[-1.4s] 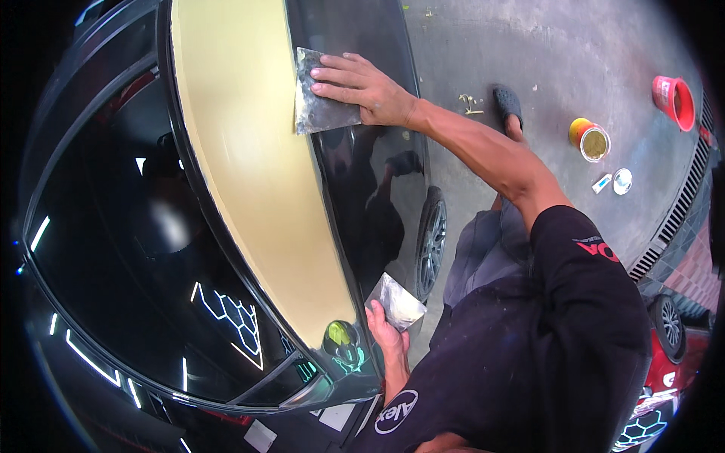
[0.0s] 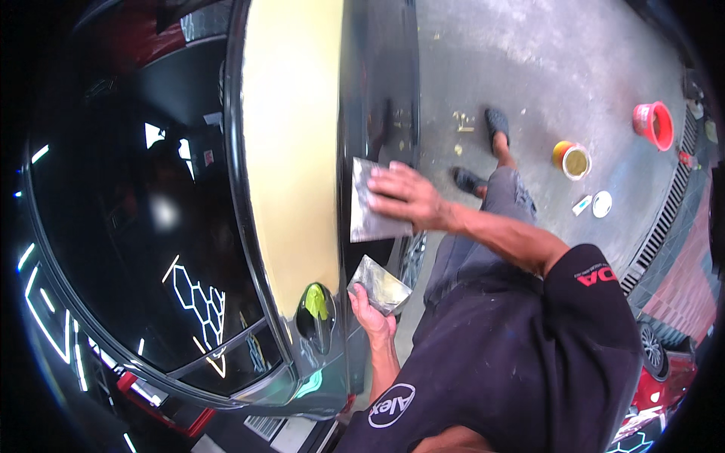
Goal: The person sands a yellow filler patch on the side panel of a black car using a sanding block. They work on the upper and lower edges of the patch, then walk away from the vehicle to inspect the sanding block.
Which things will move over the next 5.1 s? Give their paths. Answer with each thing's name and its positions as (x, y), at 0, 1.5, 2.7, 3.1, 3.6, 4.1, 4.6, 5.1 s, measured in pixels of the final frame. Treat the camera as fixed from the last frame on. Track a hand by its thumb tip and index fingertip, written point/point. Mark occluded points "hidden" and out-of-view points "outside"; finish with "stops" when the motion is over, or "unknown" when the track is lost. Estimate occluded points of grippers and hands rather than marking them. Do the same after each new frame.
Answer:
larger metal filler spreader: (377, 202) outside outside outside outside outside outside outside
smaller metal filler spreader: (379, 285) (383, 118) (392, 120) (393, 121) (398, 127) (434, 24) (389, 23) (474, 121)
left hand: (356, 284)/(360, 272) (330, 124)/(347, 111) (336, 129)/(351, 119) (337, 134)/(353, 121) (340, 141)/(356, 126) (377, 21)/(388, 15) (336, 28)/(345, 18) (455, 144)/(448, 127)
right hand: (388, 223)/(370, 207) outside outside outside outside outside outside unknown

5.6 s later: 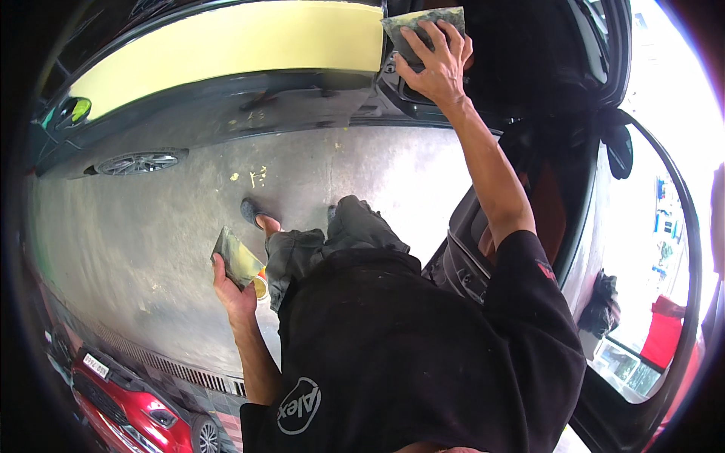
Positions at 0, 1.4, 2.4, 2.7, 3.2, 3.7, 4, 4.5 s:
larger metal filler spreader: (424, 34) (401, 66) (366, 62) (356, 55) (375, 53) (368, 53) (357, 50) (321, 45)
smaller metal filler spreader: (237, 257) (242, 283) (240, 292) (240, 294) (249, 290) (252, 293) stops
left hand: (212, 255)/(224, 244) (219, 284)/(230, 272) (217, 294)/(228, 281) (217, 296)/(228, 281) (226, 294)/(236, 280) (230, 298)/(237, 284) (231, 299)/(239, 284) (232, 305)/(240, 289)
right hand: (399, 59)/(403, 35) (391, 92)/(385, 75) (358, 94)/(363, 57) (359, 89)/(354, 57) (380, 86)/(366, 60) (375, 83)/(360, 58) (365, 81)/(348, 57) (332, 76)/(311, 53)

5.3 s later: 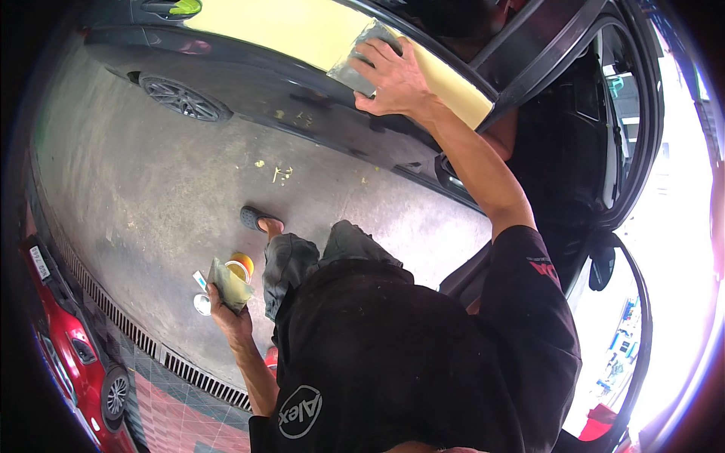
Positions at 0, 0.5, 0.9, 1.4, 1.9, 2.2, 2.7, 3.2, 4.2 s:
larger metal filler spreader: (364, 60) (317, 36) (275, 21) (147, 28) (98, 117) (106, 98) hidden hidden hidden
smaller metal filler spreader: (229, 285) (205, 275) (188, 264) (136, 237) (95, 150) (71, 168) (57, 103) hidden hidden
dark car front door: (572, 266) (572, 266) (572, 266) (572, 266) (572, 266) (572, 266) (572, 266) (572, 266) (520, 380)
left hand: (206, 284)/(217, 272) (182, 275)/(192, 263) (166, 266)/(176, 256) (120, 237)/(128, 224) (81, 150)/(90, 139) (60, 171)/(71, 155) unknown
right hand: (360, 92)/(354, 63) (316, 70)/(307, 41) (275, 53)/(265, 27) (149, 23)/(155, 17) (85, 107)/(98, 114) (105, 82)/(111, 87) unknown

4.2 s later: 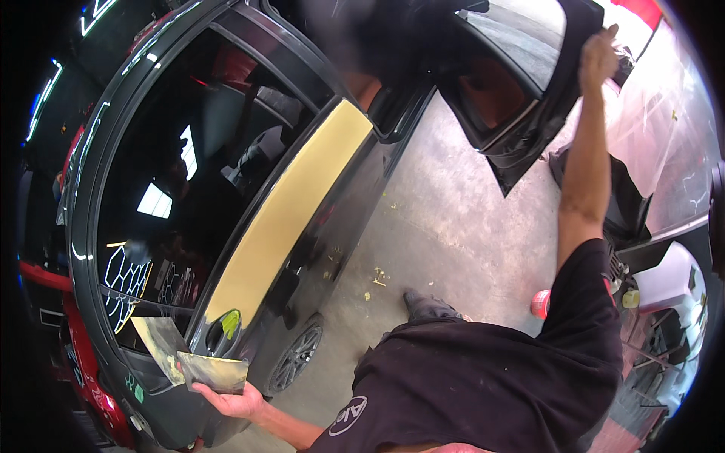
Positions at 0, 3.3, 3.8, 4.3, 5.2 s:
larger metal filler spreader: (161, 345) hidden hidden hidden outside
smaller metal filler spreader: (213, 373) hidden hidden outside outside

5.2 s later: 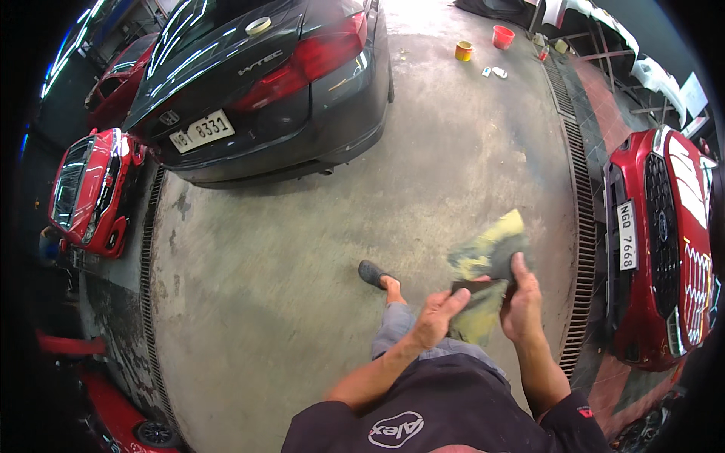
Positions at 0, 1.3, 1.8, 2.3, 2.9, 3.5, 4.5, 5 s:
larger metal filler spreader: (491, 247) outside outside (564, 452) outside outside outside outside
smaller metal filler spreader: (477, 309) outside outside outside outside outside outside outside
left hand: (464, 293)/(481, 280) outside outside outside outside outside outside outside
right hand: (526, 254)/(503, 249) outside outside (573, 452)/(569, 446) outside outside outside outside

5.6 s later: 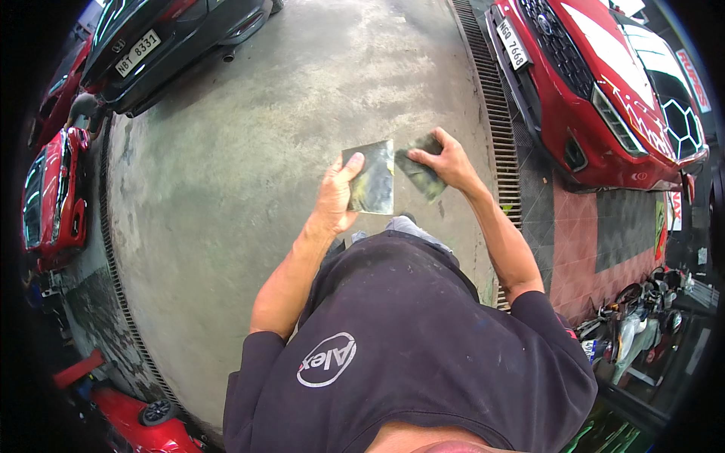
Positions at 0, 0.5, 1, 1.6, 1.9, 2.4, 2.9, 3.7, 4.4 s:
larger metal filler spreader: (424, 165) (403, 156) (376, 143) (414, 127) (402, 183) (396, 138) (328, 176) (348, 158) (364, 142)
smaller metal filler spreader: (369, 178) (383, 173) (350, 180) (367, 195) (358, 185) (299, 152) (305, 146) (323, 140) (336, 115)
left hand: (360, 155)/(367, 150) (383, 155)/(388, 153) (377, 164)/(394, 162) (369, 160)/(369, 180) (368, 150)/(367, 157) (278, 152)/(276, 136) (299, 142)/(296, 125) (289, 123)/(331, 105) (340, 113)/(341, 96)
right hand: (416, 151)/(424, 147) (460, 183)/(454, 176) (383, 168)/(368, 162) (419, 97)/(415, 103) (389, 155)/(393, 154) (406, 126)/(405, 122) (330, 186)/(320, 164) (345, 159)/(339, 131) (355, 143)/(354, 122)

